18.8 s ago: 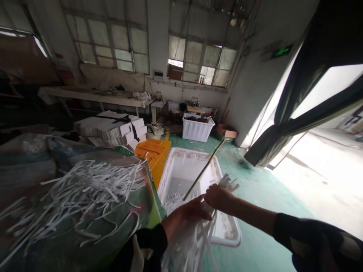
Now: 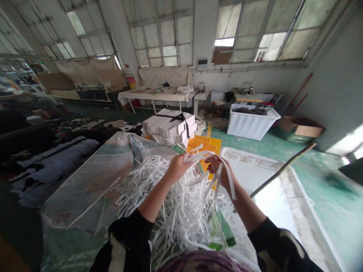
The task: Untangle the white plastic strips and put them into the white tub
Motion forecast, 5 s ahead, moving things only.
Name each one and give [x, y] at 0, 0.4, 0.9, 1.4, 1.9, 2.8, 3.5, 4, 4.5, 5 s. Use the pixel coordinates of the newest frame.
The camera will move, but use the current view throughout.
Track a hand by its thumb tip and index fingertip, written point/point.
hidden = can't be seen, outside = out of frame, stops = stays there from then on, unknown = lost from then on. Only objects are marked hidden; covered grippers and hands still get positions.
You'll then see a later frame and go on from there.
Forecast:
tangled heap of white plastic strips: [173, 200] [173, 200] [173, 200] [173, 200] [173, 200] [179, 194] [175, 195] [180, 201] [177, 202] [177, 202]
small bunch of white plastic strips: [205, 159] [213, 161] [227, 170] [243, 182] [274, 190] hidden hidden hidden hidden hidden
small bunch of white plastic strips: hidden hidden hidden hidden hidden hidden hidden [193, 145] [193, 141] [211, 158]
left hand: [195, 162]/[195, 158] [205, 154]/[208, 155] [211, 158]/[213, 159] [216, 151]/[219, 152] [237, 150]/[239, 153] [191, 206]/[190, 187] [184, 164]/[186, 159] [189, 151]/[189, 147] [189, 143]/[191, 138] [188, 150]/[190, 147]
right hand: [207, 158]/[205, 159] [208, 164]/[203, 155] [231, 173]/[227, 169] [240, 179]/[239, 180] [273, 187]/[265, 189] [208, 208]/[211, 191] [184, 180]/[185, 163] [199, 167]/[195, 162] [196, 171]/[196, 171] [224, 151]/[223, 150]

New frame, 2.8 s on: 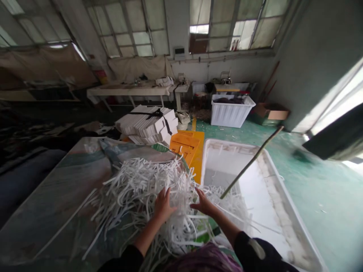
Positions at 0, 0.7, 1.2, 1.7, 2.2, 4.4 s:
tangled heap of white plastic strips: [162, 196] [150, 204] [154, 212] stops
small bunch of white plastic strips: hidden hidden [163, 146] [161, 143] [184, 159] hidden
left hand: [174, 208]/[172, 188] [156, 170]/[157, 163] [156, 156]/[157, 150] [151, 148]/[154, 141] [157, 153]/[160, 149] [155, 152]/[159, 149]
right hand: [192, 206]/[194, 188] [158, 187]/[159, 167] [173, 170]/[170, 163] [170, 175]/[171, 174] [197, 150]/[197, 148] [164, 176]/[163, 173]

